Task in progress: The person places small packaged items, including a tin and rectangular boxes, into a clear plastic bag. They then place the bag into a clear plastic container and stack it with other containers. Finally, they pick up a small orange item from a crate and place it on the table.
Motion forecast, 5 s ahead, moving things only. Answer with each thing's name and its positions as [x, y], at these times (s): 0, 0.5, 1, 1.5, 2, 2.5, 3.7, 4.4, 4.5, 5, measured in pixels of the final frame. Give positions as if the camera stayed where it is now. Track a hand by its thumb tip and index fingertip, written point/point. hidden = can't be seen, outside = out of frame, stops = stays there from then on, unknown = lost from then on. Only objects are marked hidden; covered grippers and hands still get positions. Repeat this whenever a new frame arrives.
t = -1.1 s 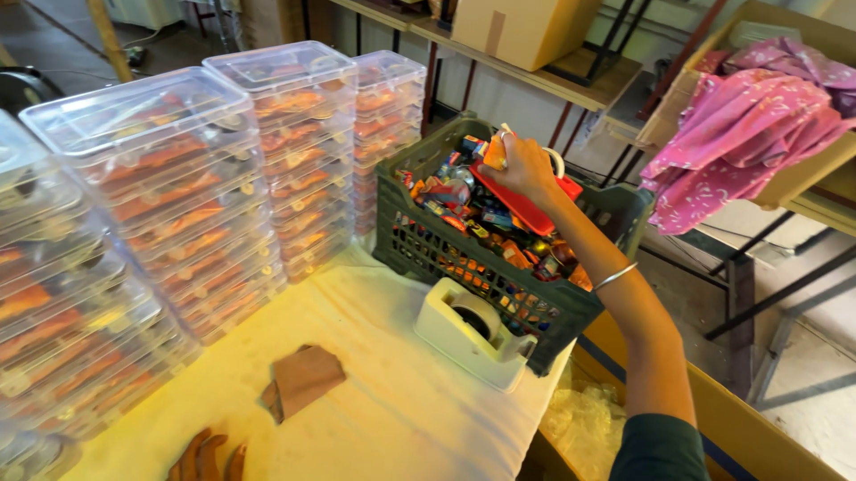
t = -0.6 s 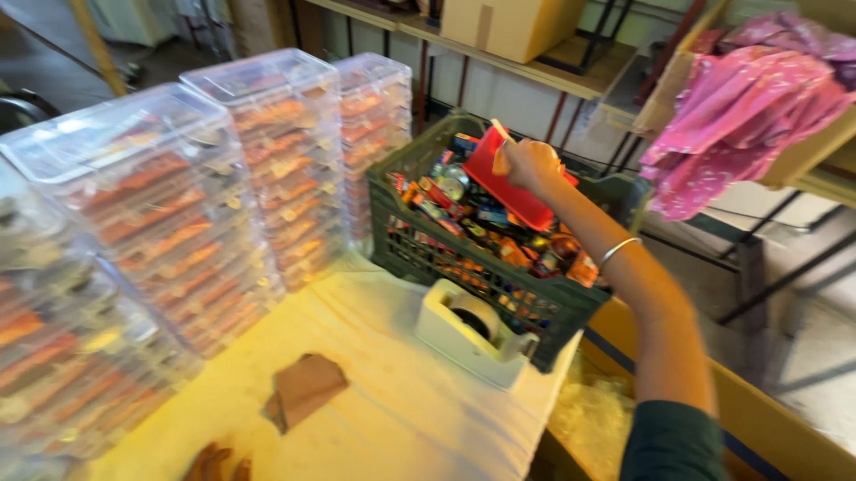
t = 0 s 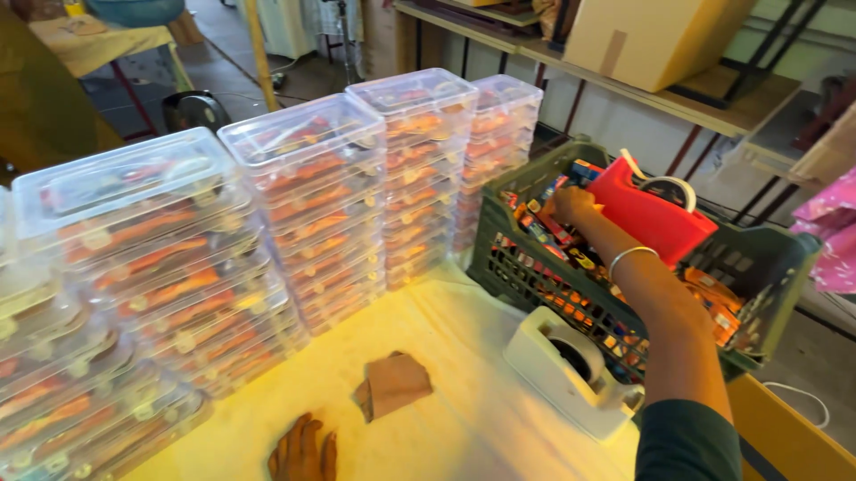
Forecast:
bunch of round tin, red box and orange packet: hidden [507, 242] [437, 390] [421, 396] stops
small dark bottle: hidden hidden hidden hidden hidden hidden [349, 393] [334, 413] stops
folded brown cloth: [393, 383] [393, 383] [393, 383] [393, 383] [393, 383] [393, 383] [393, 383] [361, 390] [360, 374] [338, 418]
left hand: [332, 436]/[317, 423] [329, 433]/[315, 420] [331, 431]/[318, 417] [330, 432]/[317, 416] [324, 438]/[311, 420] [322, 437]/[310, 420] outside outside outside outside
right hand: [552, 212]/[557, 205] [499, 237]/[498, 216] [440, 360]/[432, 316] [581, 221]/[588, 202] [570, 263]/[562, 255] [564, 244]/[570, 252] [354, 424]/[361, 400] [361, 392]/[352, 371] [358, 386]/[347, 357] [365, 365]/[361, 364]

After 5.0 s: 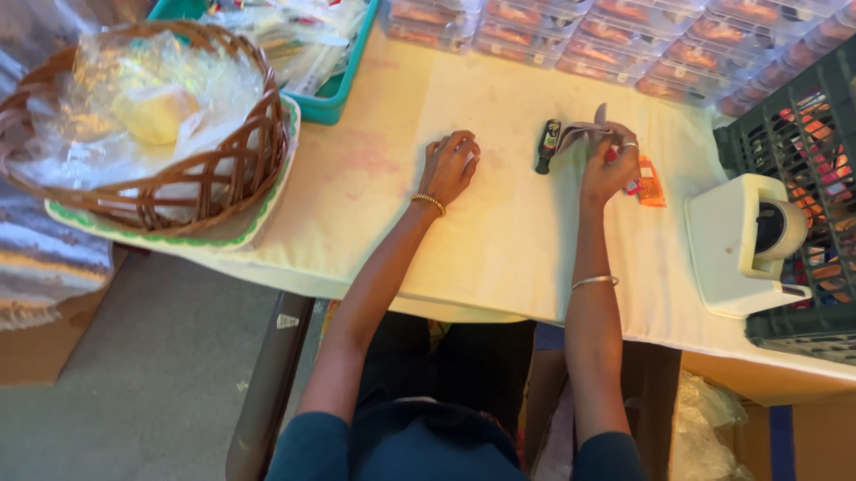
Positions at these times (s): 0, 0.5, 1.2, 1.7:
folded brown cloth: [583, 130] [544, 143] [545, 141] [553, 138]
left hand: [473, 161]/[475, 155] [470, 157]/[472, 153] [490, 242]/[502, 230] [379, 377]/[383, 357]
right hand: [611, 133]/[610, 130] [516, 162]/[536, 143] [542, 151]/[540, 142] [546, 150]/[548, 139]

